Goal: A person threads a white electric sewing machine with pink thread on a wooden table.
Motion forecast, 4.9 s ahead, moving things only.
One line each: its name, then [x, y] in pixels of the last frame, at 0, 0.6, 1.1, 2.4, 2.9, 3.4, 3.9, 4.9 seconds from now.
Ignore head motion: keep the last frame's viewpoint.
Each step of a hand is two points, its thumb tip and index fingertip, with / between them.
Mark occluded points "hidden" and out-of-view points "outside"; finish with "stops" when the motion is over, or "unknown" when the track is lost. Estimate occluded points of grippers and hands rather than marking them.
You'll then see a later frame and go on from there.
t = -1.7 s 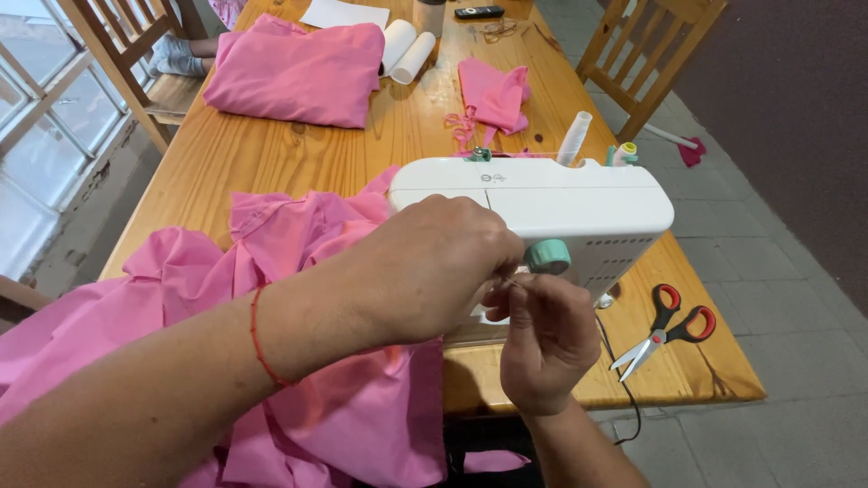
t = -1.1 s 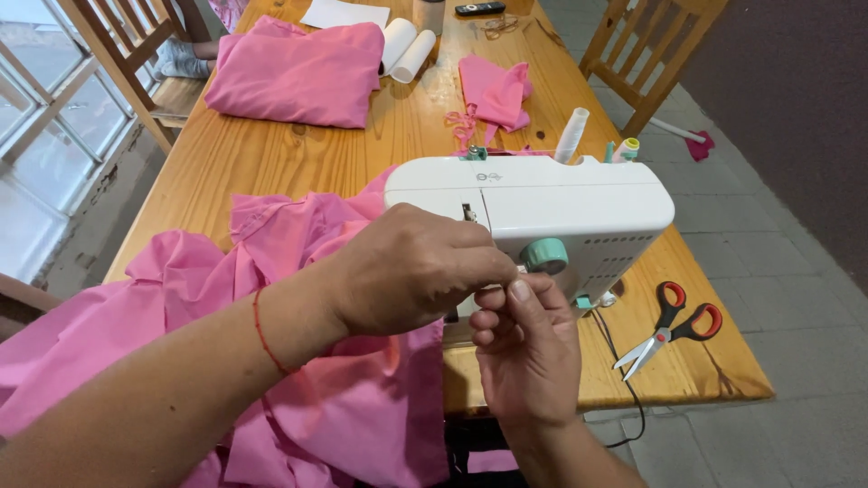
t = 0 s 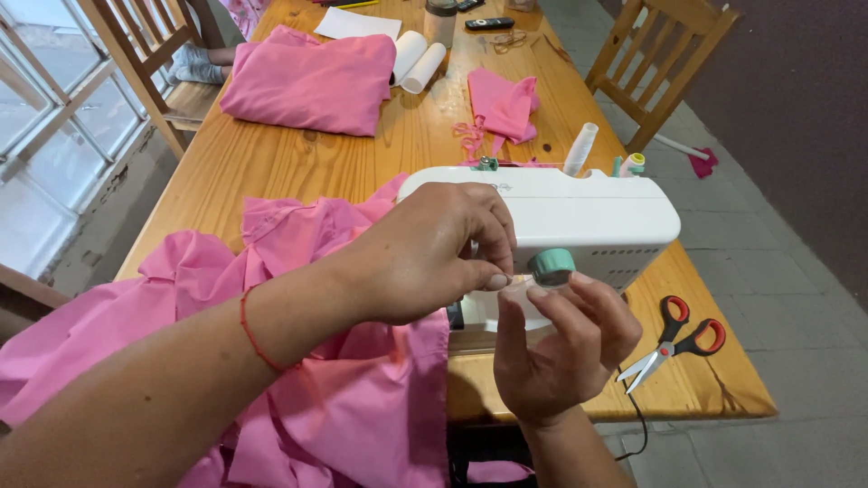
red and black scissors: [670, 346] [670, 346] [670, 346] [670, 346] [670, 346] [677, 344] [743, 389] [617, 368]
thin pale sewing thread: [519, 281] [549, 290] [570, 303] [534, 368] [498, 353] [496, 337] [495, 342] [497, 355]
left hand: [504, 281]/[504, 284] [498, 282]/[499, 285] [486, 280]/[492, 287] [515, 395]/[517, 397] [500, 380]/[506, 371] [500, 393]/[504, 351] [503, 397]/[506, 348] [508, 399]/[503, 338]
right hand: [513, 294]/[536, 296] [588, 288]/[598, 296] [623, 325]/[636, 318] [555, 406]/[564, 406] [535, 415]/[543, 398] [663, 391]/[627, 361] [682, 368]/[664, 342] [516, 365]/[518, 353]

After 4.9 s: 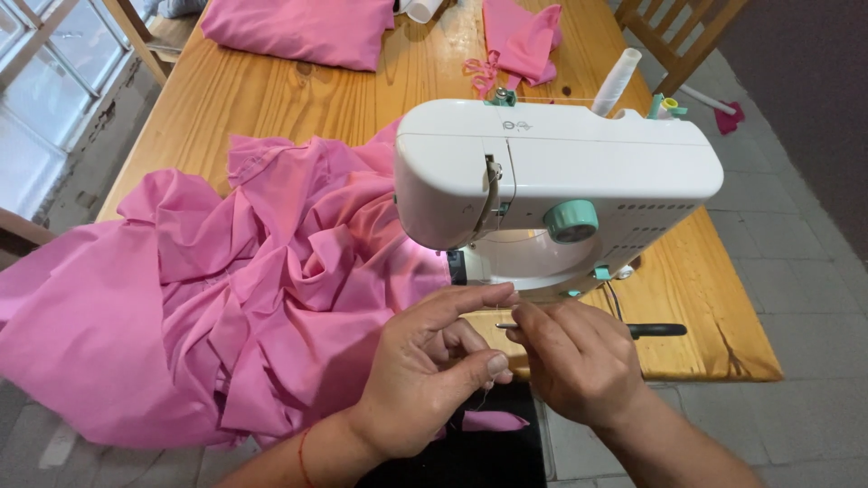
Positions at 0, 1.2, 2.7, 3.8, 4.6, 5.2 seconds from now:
red and black scissors: [629, 331] [650, 284] stops
thin pale sewing thread: [496, 312] [475, 187] [487, 254] hidden [401, 243] [393, 241]
large crumpled pink fabric: [233, 294] [233, 294] [233, 294] [210, 292] [208, 302] [208, 299]
left hand: [505, 358]/[504, 294] [451, 179]/[464, 168] [405, 220]/[395, 218] [403, 229]/[401, 216] [383, 249]/[384, 250] [360, 243]/[368, 245]
right hand: [516, 323]/[520, 311] [575, 320]/[560, 313] [485, 266]/[497, 248] [381, 322]/[371, 307] [399, 322]/[376, 313] [393, 321]/[387, 313]

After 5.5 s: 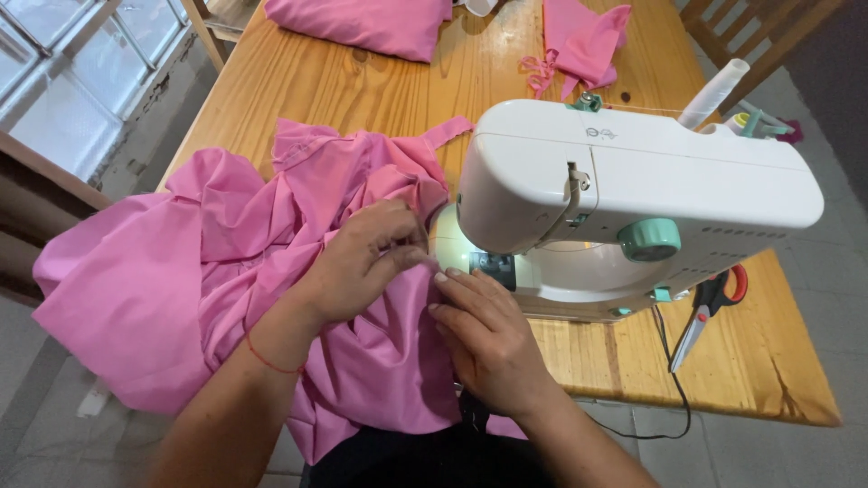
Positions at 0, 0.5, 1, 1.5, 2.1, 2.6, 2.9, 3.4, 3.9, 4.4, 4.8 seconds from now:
thin pale sewing thread: [439, 257] [429, 296] [445, 295] hidden hidden [453, 277] [480, 275] [478, 276] [529, 288] [527, 308] [518, 301]
left hand: [427, 249]/[415, 257] [426, 299]/[422, 300] [440, 291]/[444, 297] [445, 275]/[437, 284] [441, 296]/[438, 297] [422, 273]/[431, 285] [422, 249]/[432, 255] [450, 253]/[452, 256] [476, 242]/[475, 245] [489, 234]/[467, 228] [492, 267]/[488, 276]
right hand: [439, 322]/[432, 310] [434, 297]/[434, 273] [455, 301]/[449, 304] [453, 298]/[454, 293] [461, 287]/[450, 302] [464, 287]/[453, 307] [461, 316]/[446, 325] [461, 359]/[446, 329] [542, 320]/[541, 308] [545, 336]/[543, 323] [534, 327]/[529, 319]

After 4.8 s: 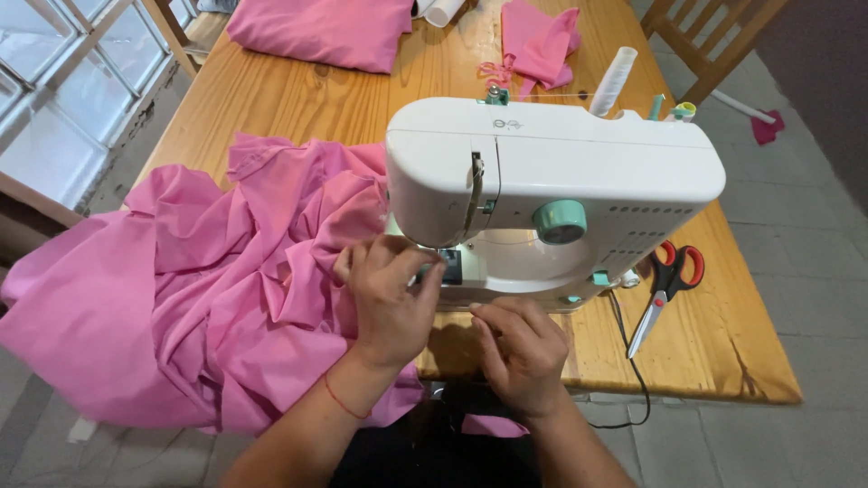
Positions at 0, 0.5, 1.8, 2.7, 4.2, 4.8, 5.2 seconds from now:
red and black scissors: [660, 294] [660, 294] [660, 294] [660, 294] [671, 280] [625, 349] [588, 360]
thin pale sewing thread: [465, 293] [472, 282] [489, 284] [470, 248] [445, 296] [466, 299] [466, 303]
left hand: [441, 262]/[436, 271] [474, 324]/[477, 324] [475, 394]/[468, 395] [453, 270]/[468, 268] [433, 377]/[441, 358] [451, 372]/[466, 372] [446, 381]/[464, 385]
right hand: [480, 317]/[476, 309] [478, 281]/[467, 260] [455, 277]/[454, 267] [415, 406]/[403, 402] [658, 339]/[630, 310] [568, 348]/[539, 340] [514, 358]/[496, 356]

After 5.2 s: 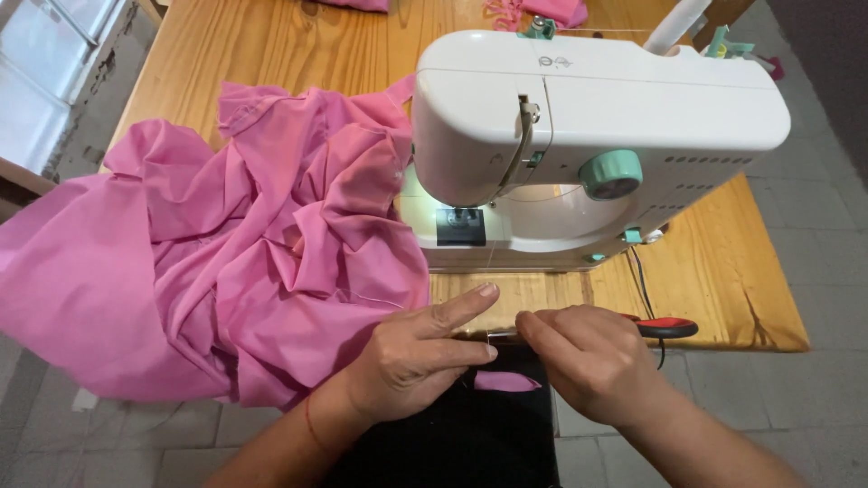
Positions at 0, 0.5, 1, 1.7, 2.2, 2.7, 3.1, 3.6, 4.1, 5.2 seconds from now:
red and black scissors: [635, 328] [684, 306] [685, 264] stops
thin pale sewing thread: [490, 268] [481, 260] [468, 236] [486, 271] [480, 255] [492, 229] [485, 234] [471, 217] [476, 223] [463, 236]
left hand: [471, 349]/[491, 353] [478, 355]/[487, 342] [477, 335]/[472, 325] [483, 345]/[462, 337] [472, 290]/[475, 292] [457, 235]/[504, 208] [441, 236]/[485, 213] [436, 233]/[454, 219] [436, 237]/[456, 224] [464, 267]/[469, 265]
right hand: [541, 324]/[522, 322] [603, 306]/[601, 297] [621, 282]/[616, 263] [509, 267]/[479, 243] [493, 223]/[476, 229] [489, 244]/[480, 268] [482, 228]/[472, 254] [480, 214]/[470, 222] [477, 229]/[471, 238] [466, 285]/[471, 294]

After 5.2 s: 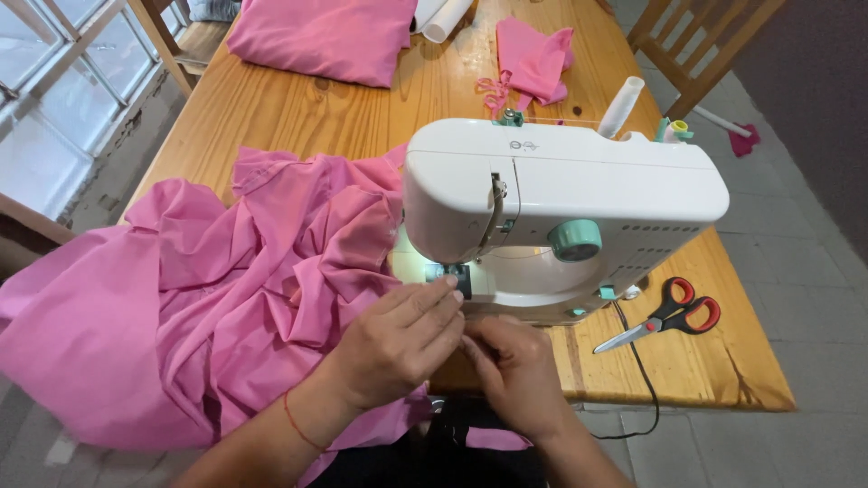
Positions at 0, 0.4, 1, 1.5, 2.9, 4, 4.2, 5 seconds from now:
thin pale sewing thread: [454, 291] [441, 321] [430, 313] [434, 293] [458, 331] [463, 324] [458, 310] [461, 308]
left hand: [454, 321]/[459, 319] [471, 395]/[474, 391] [456, 389]/[457, 391] [419, 354]/[424, 359] [447, 336]/[442, 346] [455, 319]/[451, 329] [445, 304]/[444, 315] [454, 310]/[456, 313]
right hand: [458, 338]/[462, 347] [482, 401]/[480, 402] [474, 389]/[472, 390] [501, 246]/[517, 232] [466, 342]/[474, 327] [472, 319]/[472, 319] [479, 332]/[475, 321] [469, 353]/[467, 318]

